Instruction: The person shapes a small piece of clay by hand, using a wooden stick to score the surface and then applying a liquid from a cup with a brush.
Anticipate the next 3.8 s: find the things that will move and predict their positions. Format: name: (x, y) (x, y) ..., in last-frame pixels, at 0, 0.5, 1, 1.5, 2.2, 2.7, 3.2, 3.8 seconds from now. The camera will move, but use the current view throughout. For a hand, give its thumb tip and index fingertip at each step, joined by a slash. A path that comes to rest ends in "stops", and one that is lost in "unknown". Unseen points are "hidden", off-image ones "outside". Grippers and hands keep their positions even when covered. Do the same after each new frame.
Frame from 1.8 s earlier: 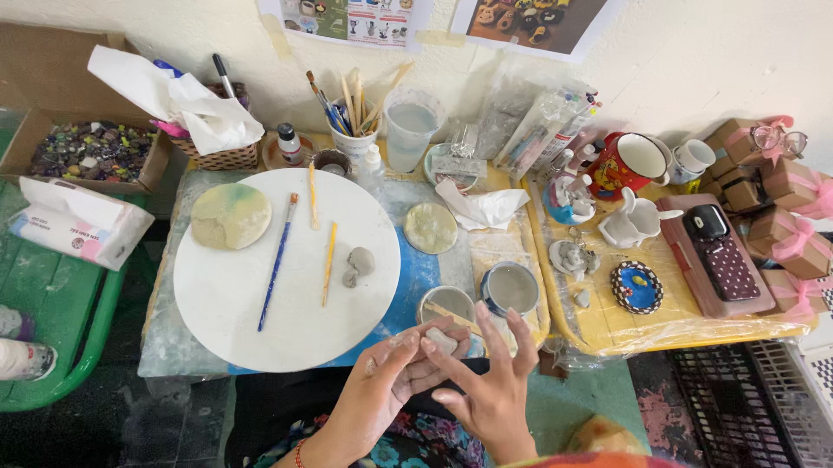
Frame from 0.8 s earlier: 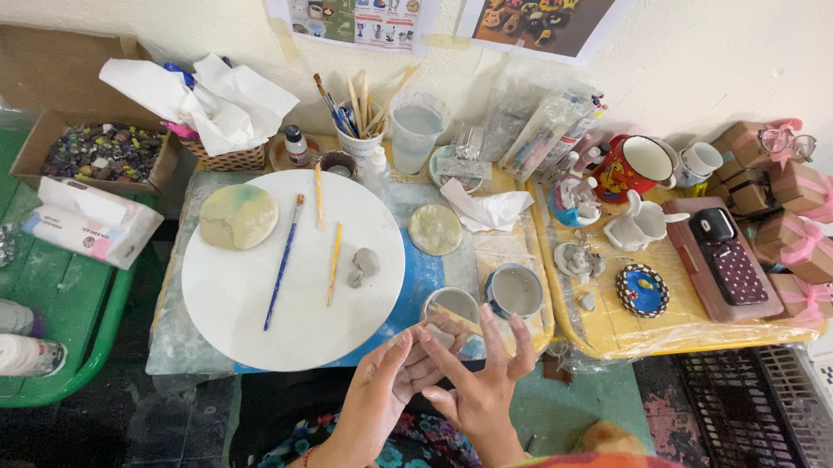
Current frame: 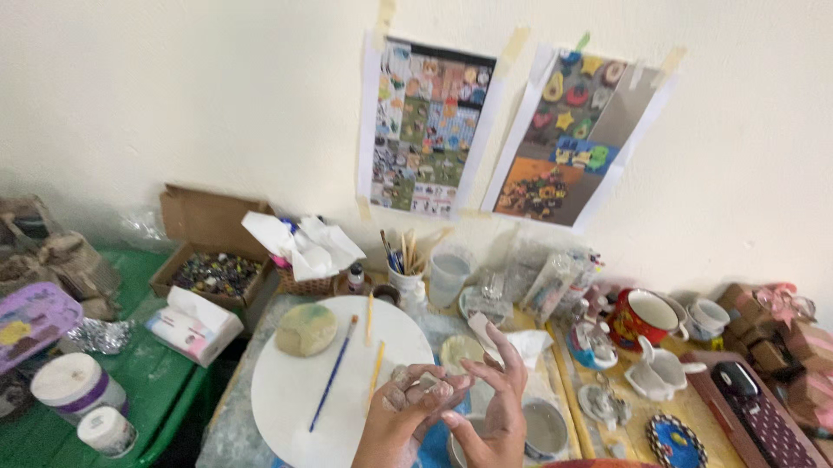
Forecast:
small piece of gray clay: (423, 385) (405, 314) (417, 288) (424, 281) (405, 301) (392, 300) (396, 306) (392, 340)
left hand: (440, 387)/(441, 373) (396, 323)/(405, 299) (415, 298)/(411, 269) (412, 297)/(409, 273) (416, 317)/(407, 286) (406, 307)/(397, 283) (400, 315)/(390, 291) (421, 332)/(400, 319)
right hand: (443, 409)/(465, 363) (421, 319)/(417, 301) (444, 276)/(417, 269) (446, 285)/(435, 269) (417, 345)/(389, 300) (417, 349)/(414, 293) (408, 366)/(404, 302) (394, 348)/(422, 295)

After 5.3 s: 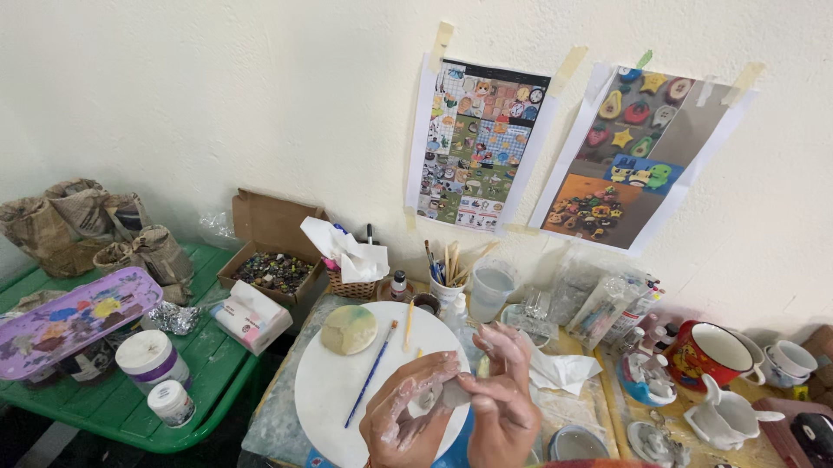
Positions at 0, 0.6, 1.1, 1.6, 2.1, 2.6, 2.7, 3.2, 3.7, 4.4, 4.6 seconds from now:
small piece of gray clay: (454, 391) (463, 385) (458, 383) (480, 380) (475, 373) (477, 374) (479, 374) (480, 376) (473, 386) (470, 398) (468, 399)
left hand: (460, 389)/(409, 372) (458, 384)/(429, 379) (458, 384)/(413, 364) (493, 405)/(482, 360) (474, 388)/(486, 364) (477, 390)/(481, 358) (475, 390)/(469, 348) (480, 393)/(480, 357) (465, 378)/(476, 383) (474, 412)/(477, 403) (477, 413)/(480, 405)
right hand: (473, 388)/(463, 376) (475, 375)/(467, 371) (460, 383)/(463, 370) (500, 378)/(493, 370) (485, 380)/(491, 370) (514, 379)/(497, 370) (499, 381)/(502, 363) (492, 381)/(494, 370) (483, 406)/(482, 361) (469, 417)/(480, 384) (467, 423)/(476, 388)

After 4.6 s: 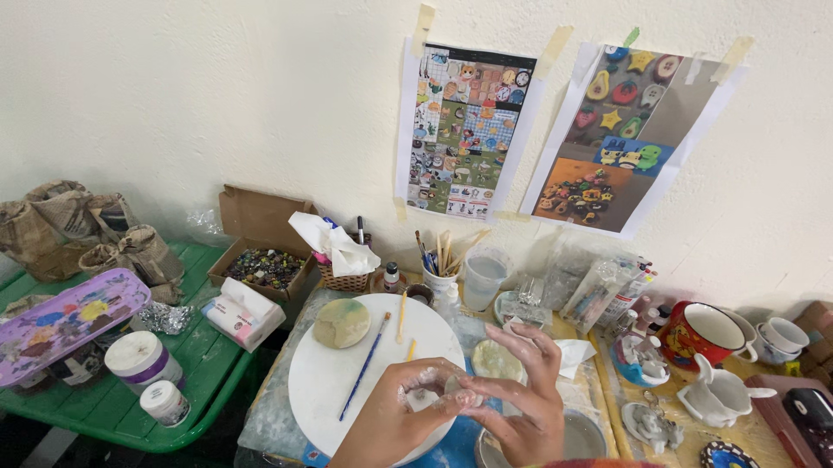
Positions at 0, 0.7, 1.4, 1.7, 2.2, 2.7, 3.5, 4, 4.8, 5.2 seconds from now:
small piece of gray clay: (458, 389) (456, 380) (465, 382) (461, 385) (466, 397) (471, 400) (479, 394) (477, 390) (473, 390) (466, 392)
left hand: (467, 402)/(471, 394) (464, 392)/(469, 387) (465, 390)/(472, 382) (473, 400)/(473, 386) (475, 413)/(482, 387) (472, 430)/(485, 386) (471, 394)/(484, 385) (471, 391)/(474, 385) (478, 398)/(480, 394) (480, 409)/(480, 397)
right hand: (458, 412)/(466, 377) (465, 404)/(466, 368) (471, 396)/(469, 363) (469, 409)/(467, 372) (471, 417)/(479, 389) (475, 424)/(475, 389) (474, 418)/(483, 381) stops

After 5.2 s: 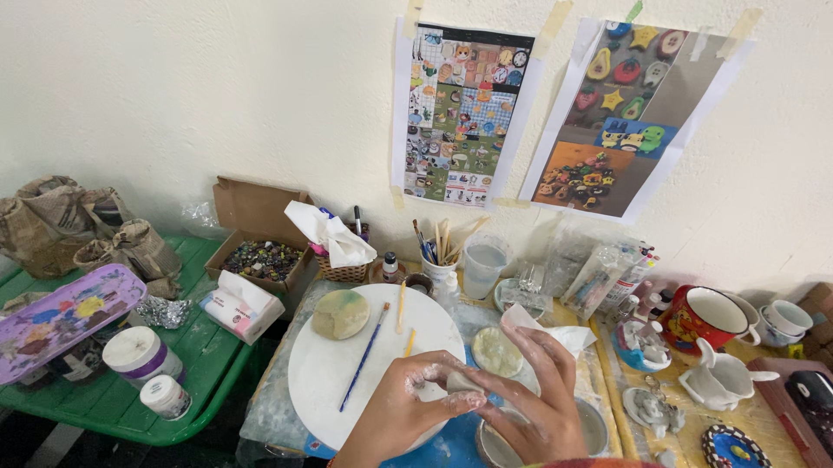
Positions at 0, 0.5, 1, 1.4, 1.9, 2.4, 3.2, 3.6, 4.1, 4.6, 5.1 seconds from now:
small piece of gray clay: (463, 385) (472, 387) (475, 380) (472, 383) (475, 383) (472, 386) (484, 377) (480, 379) (478, 372) (474, 379) (470, 381)
left hand: (478, 402)/(478, 389) (466, 382)/(469, 387) (462, 387)/(461, 388) (476, 404)/(478, 391) (479, 399)/(482, 389) (475, 396)/(474, 396) (464, 381)/(479, 372) (475, 385)/(477, 374) (482, 374)/(491, 347) (479, 393)/(480, 357) (474, 402)/(472, 359)
right hand: (477, 408)/(475, 372) (472, 410)/(476, 371) (477, 397)/(482, 364) (485, 402)/(482, 361) (487, 391)/(478, 368) (474, 404)/(476, 372) (486, 390)/(495, 367) (477, 392)/(489, 372) (481, 383)/(496, 378) (493, 393)/(468, 378) (479, 391)/(465, 377)

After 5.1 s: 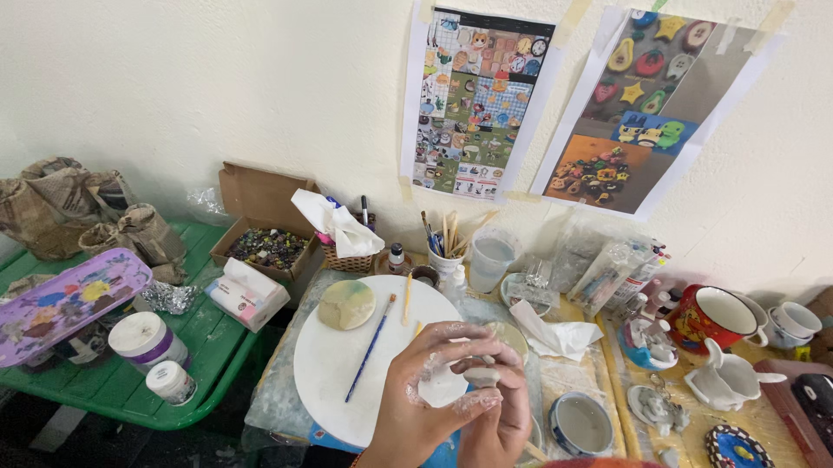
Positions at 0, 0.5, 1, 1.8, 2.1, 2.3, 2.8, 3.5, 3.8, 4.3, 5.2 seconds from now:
small piece of gray clay: (482, 377) (486, 379) (483, 370) (487, 360) (482, 358) (488, 358) (474, 356) (477, 368) (475, 368) stops
left hand: (488, 399)/(485, 356) (491, 396)/(491, 357) (489, 387)/(494, 366) (485, 382)/(487, 352) (480, 370)/(487, 352) (479, 374)/(495, 352) (463, 371)/(473, 347) (470, 387)/(478, 358) (469, 385)/(476, 357) (468, 383)/(476, 358) (462, 381)/(471, 356)
right hand: (489, 387)/(475, 372) (492, 395)/(477, 376) (498, 394)/(471, 374) (487, 382)/(476, 371) (487, 383)/(474, 368) (497, 382)/(490, 361) (526, 380)/(509, 377) (509, 383)/(493, 384) (512, 374)/(496, 377) (500, 372)/(486, 372) (497, 371)/(487, 371)

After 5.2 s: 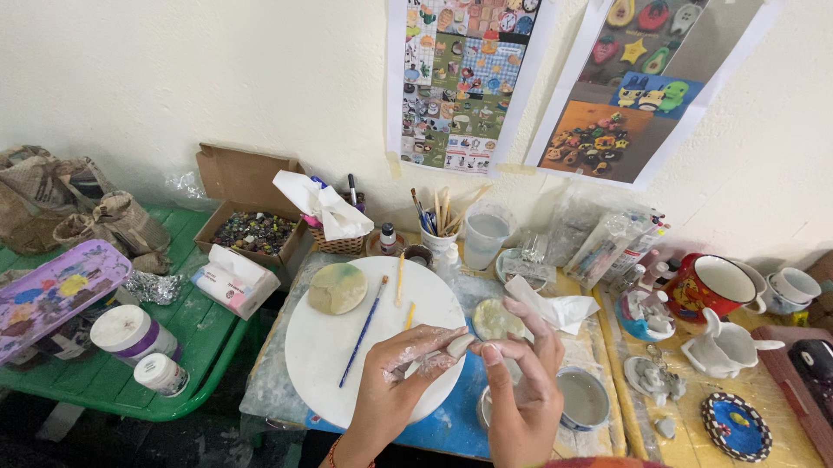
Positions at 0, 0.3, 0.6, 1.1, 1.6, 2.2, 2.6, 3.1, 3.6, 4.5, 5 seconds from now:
left hand: (452, 361)/(460, 335) (452, 361)/(461, 337) (450, 362)/(461, 337) (454, 369)/(461, 340) (453, 367)/(453, 333) (449, 362)/(439, 320) (448, 365)/(441, 325) (447, 363)/(451, 338) (445, 359)/(453, 335) (439, 349)/(448, 324) (401, 361)/(439, 331)
right hand: (486, 350)/(477, 350) (483, 352)/(474, 351) (485, 352)/(477, 355) (486, 350)/(476, 350) (477, 358)/(469, 362) (476, 361)/(471, 359) (480, 354)/(469, 354) (479, 357)/(471, 357) (495, 348)/(482, 354) (474, 359)/(483, 334) (476, 357)/(483, 342)

